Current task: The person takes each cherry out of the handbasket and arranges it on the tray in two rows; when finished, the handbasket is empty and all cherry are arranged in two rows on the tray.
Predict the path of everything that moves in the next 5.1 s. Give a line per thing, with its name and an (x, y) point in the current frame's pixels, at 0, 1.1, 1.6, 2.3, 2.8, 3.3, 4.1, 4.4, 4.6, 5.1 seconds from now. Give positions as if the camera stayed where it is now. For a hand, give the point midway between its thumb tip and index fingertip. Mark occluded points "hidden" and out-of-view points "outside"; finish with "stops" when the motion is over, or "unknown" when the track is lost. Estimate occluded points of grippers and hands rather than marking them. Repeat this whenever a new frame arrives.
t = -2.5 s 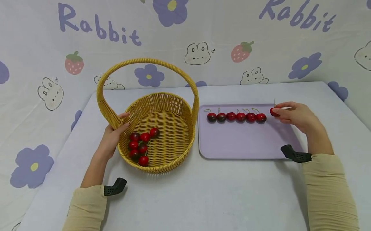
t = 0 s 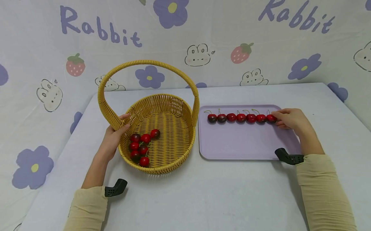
right hand: (268, 114) (277, 96) (270, 89) (234, 104) (203, 113) (181, 121) (157, 137) (152, 146) (150, 150) (147, 155)

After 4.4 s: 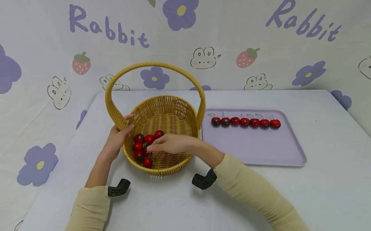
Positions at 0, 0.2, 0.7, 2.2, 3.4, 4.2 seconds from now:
red cherry: (148, 162) (148, 162) (147, 162) (155, 150) (193, 139) (218, 132)
right hand: (156, 147) (154, 151) (151, 156) (159, 147) (195, 137) (218, 131)

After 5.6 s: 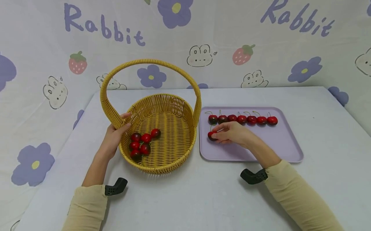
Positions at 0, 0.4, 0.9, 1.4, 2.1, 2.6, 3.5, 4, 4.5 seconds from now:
right hand: (213, 133) (213, 132) (213, 131) (214, 130) (214, 129) (217, 125) (200, 128) (178, 127) (162, 131)

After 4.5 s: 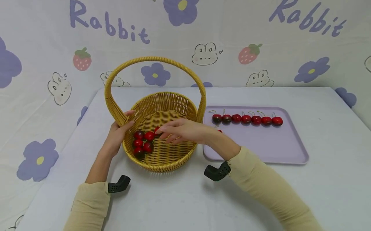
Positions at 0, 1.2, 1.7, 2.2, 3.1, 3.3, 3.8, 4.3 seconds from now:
red cherry: (139, 153) (139, 153) (141, 155) (141, 154) (151, 141) (156, 139) (171, 137) (183, 137)
right hand: (165, 130) (152, 139) (150, 148) (147, 152) (155, 139) (160, 139) (173, 135) (183, 133)

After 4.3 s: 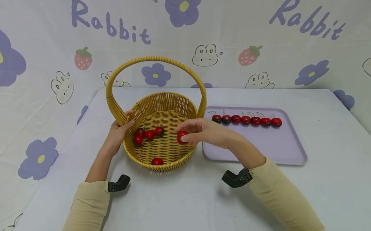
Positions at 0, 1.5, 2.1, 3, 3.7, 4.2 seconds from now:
red cherry: (183, 137) (227, 132) (229, 135) stops
right hand: (183, 134) (225, 130) (228, 131) (227, 133) (227, 132) (229, 130)

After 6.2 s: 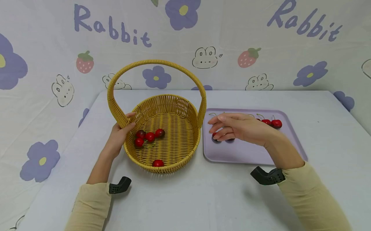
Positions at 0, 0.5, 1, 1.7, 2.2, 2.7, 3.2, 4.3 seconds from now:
red cherry: (158, 164) (158, 164) (158, 164) (158, 164) (158, 164) (157, 162) (158, 154) (174, 138)
right hand: (215, 122) (186, 127) (167, 136) (162, 145) (162, 149) (159, 158) (160, 153) (176, 135)

